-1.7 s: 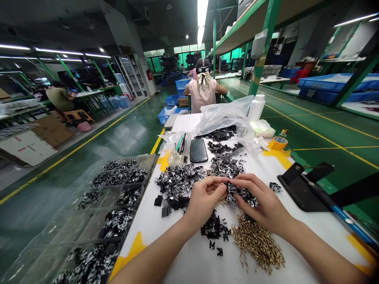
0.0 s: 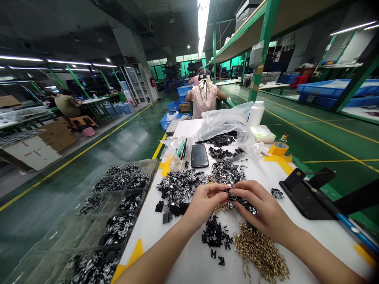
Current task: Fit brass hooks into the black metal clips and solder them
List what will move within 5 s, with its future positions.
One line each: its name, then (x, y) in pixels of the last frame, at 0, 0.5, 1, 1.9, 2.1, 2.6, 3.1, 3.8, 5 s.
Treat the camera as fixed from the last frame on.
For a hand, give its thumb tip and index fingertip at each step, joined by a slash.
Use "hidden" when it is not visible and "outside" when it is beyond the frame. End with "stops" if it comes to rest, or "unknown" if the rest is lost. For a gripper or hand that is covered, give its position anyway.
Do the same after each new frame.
right hand: (240, 204)/(231, 194) (241, 204)/(233, 201) (240, 202)/(242, 201) (244, 199)/(243, 197) (243, 199)/(241, 196) (241, 202)/(242, 196) (241, 201)/(241, 194) (243, 205)/(235, 202) (243, 202)/(243, 202)

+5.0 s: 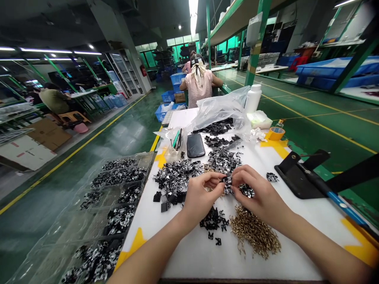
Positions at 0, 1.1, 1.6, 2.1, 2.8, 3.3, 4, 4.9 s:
small black clip: (226, 180) (227, 179) (226, 182) (226, 183) (228, 180) (229, 181) (223, 181) (224, 187)
left hand: (224, 185)/(227, 178) (224, 184)/(226, 177) (224, 185)/(226, 180) (224, 186)/(225, 180) (227, 184)/(228, 179) (227, 183)/(227, 178) (222, 184)/(223, 177) (225, 193)/(233, 187)
right hand: (236, 188)/(236, 188) (236, 187)/(236, 188) (237, 193)/(228, 193) (238, 196)/(228, 194) (237, 189)/(232, 189) (238, 191)/(236, 183) (235, 192)/(223, 186) (259, 181)/(250, 165)

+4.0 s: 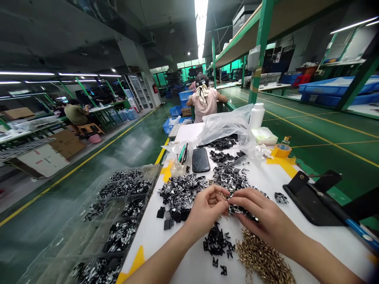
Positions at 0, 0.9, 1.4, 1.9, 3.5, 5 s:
small black clip: (229, 199) (230, 206) (231, 204) (233, 206) (242, 217) (243, 219)
blue-handled soldering iron: (343, 218) hidden hidden hidden (332, 257) (318, 251)
left hand: (228, 202)/(230, 195) (231, 213)/(239, 207) (233, 210)/(233, 198) (236, 210)/(235, 199) (245, 222)/(236, 215) (244, 225)/(236, 224)
right hand: (241, 212)/(229, 205) (266, 202)/(256, 184) unknown

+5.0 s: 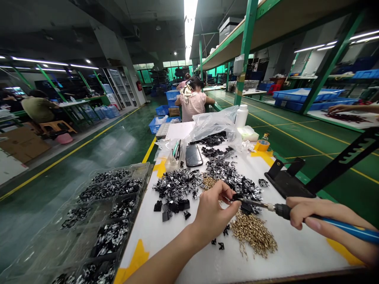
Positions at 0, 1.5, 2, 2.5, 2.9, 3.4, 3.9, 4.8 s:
small black clip: (237, 197) (227, 192) (226, 192) (231, 192) (221, 185) (227, 183) (226, 183) hidden
blue-handled soldering iron: (292, 213) hidden hidden hidden (305, 197) stops
left hand: (238, 203)/(232, 202) (227, 200)/(228, 191) (224, 200)/(230, 189) (228, 198)/(233, 189) (218, 193)/(222, 180) (230, 190)/(226, 176) (229, 188)/(227, 177) (209, 173)/(212, 169)

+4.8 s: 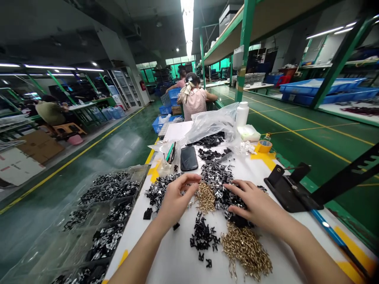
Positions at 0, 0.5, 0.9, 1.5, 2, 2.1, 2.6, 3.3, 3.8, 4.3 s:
small black clip: hidden hidden hidden hidden hidden hidden hidden (175, 212) (173, 182) (177, 180)
left hand: (197, 184)/(201, 179) (158, 174)/(160, 169) (147, 176)/(148, 170) (161, 184)/(166, 178) (169, 216)/(180, 211) (170, 217)/(181, 213) (171, 218)/(182, 214) (170, 218)/(179, 214) (181, 186)/(182, 179) (181, 182)/(179, 174)
right hand: (231, 205)/(226, 185) (194, 176)/(195, 172) (188, 165)/(192, 161) (188, 163)/(189, 160) (190, 166)/(189, 163) (189, 168)/(188, 163) (188, 168)/(187, 163) (202, 168)/(202, 166) (202, 191)/(197, 190) (196, 198)/(198, 194)

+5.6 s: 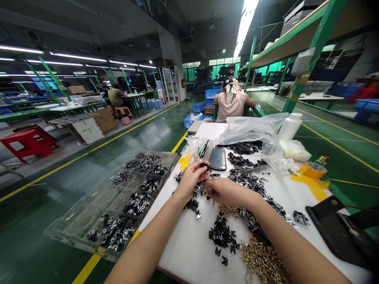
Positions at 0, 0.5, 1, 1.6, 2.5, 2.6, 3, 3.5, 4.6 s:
small black clip: (204, 165) (201, 164) (200, 164) (224, 185) (216, 174) (216, 174) (216, 172) (214, 171) (216, 168)
left hand: (209, 168)/(210, 164) (206, 165)/(207, 162) (205, 166)/(206, 162) (228, 187)/(226, 183) (221, 181)/(221, 169) (220, 179)/(220, 168) (220, 178)/(218, 168) (219, 176)/(218, 166) (219, 176)/(215, 164)
right hand: (216, 195)/(209, 195) (221, 169)/(221, 165) (220, 169)/(220, 164) (238, 177)/(230, 177) (223, 178)/(219, 175) (223, 177)/(217, 173) (225, 174)/(217, 170) (221, 175)/(215, 170) (222, 172)/(215, 167)

